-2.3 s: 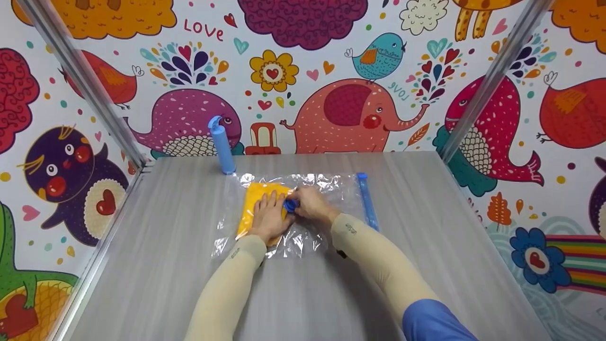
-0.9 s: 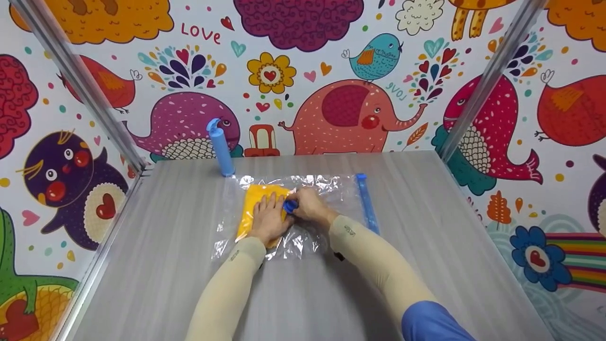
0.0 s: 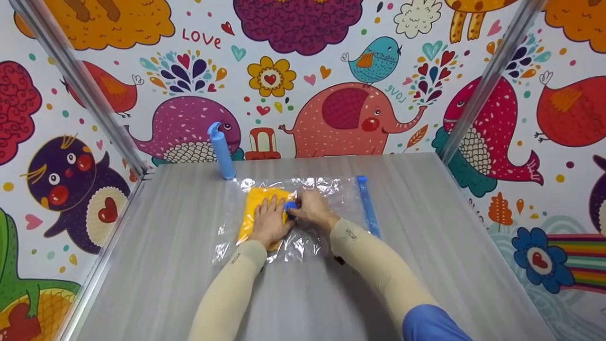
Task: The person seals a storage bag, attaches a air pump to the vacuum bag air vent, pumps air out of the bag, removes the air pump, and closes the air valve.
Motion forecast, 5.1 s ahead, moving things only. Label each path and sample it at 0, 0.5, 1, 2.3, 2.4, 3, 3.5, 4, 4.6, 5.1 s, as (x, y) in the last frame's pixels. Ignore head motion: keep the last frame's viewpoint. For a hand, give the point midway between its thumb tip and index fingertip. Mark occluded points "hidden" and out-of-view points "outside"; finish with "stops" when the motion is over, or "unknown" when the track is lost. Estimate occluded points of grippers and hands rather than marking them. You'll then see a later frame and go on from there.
round blue valve cap: (291, 207) (291, 208) (291, 207) (291, 207) (291, 207) (291, 208) (292, 207) (292, 207) (291, 206) (302, 198)
right hand: (291, 212) (291, 212) (292, 210) (290, 211) (289, 211) (290, 213) (290, 210) (292, 214) (292, 211) (301, 205)

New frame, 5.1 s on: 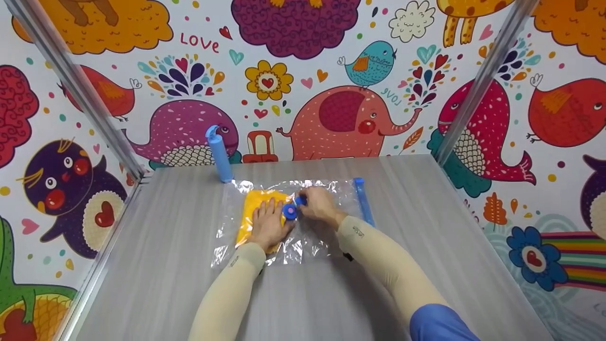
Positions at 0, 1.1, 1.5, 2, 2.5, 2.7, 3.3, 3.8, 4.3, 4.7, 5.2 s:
round blue valve cap: (300, 200) (329, 192) (341, 188) (357, 187) (377, 188) (385, 187) (401, 192) (403, 200) stops
right hand: (299, 207) (326, 199) (336, 195) (354, 195) (373, 192) (380, 191) (397, 198) (400, 206) stops

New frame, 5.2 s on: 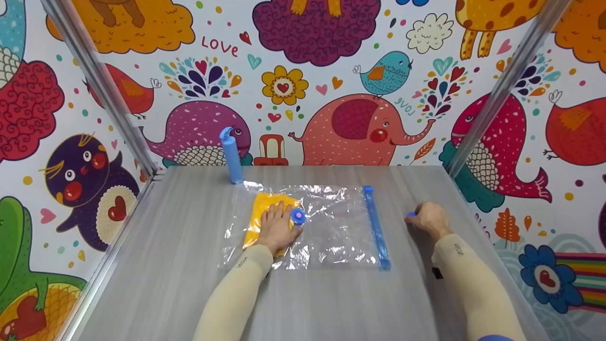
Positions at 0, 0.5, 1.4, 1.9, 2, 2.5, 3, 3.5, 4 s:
left hand: (294, 221) (295, 220) (295, 221) (295, 219) (295, 219) (289, 217) (269, 207) (241, 189) (223, 165)
right hand: (408, 220) (407, 218) (382, 207) (352, 211) (349, 213) (341, 219) (341, 224) stops

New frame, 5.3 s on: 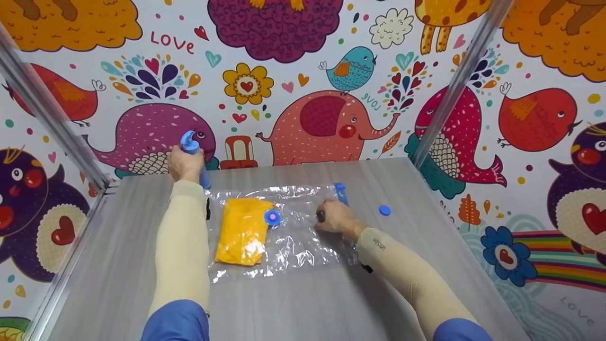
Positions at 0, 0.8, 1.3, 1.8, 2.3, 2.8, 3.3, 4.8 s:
blue hand air pump: (196, 160) (192, 157) (201, 156) (216, 162) (237, 168) (255, 176) (268, 186) (276, 193)
left hand: (190, 152) (187, 148) (197, 144) (215, 147) (239, 153) (260, 160) (272, 168) (280, 181)
right hand: (316, 224) (317, 224) (316, 225) (314, 227) (293, 206) (275, 194) (270, 192) (276, 195)

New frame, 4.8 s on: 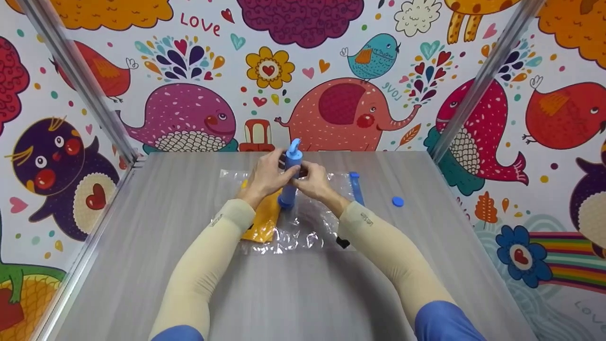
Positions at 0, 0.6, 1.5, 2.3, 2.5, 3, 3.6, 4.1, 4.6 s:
blue hand air pump: (290, 175) (292, 175) (297, 177) (300, 177) stops
left hand: (295, 164) (297, 166) (295, 177) (272, 205) stops
right hand: (290, 178) (293, 178) (297, 179) (300, 178) (302, 179) (296, 182) (298, 180) stops

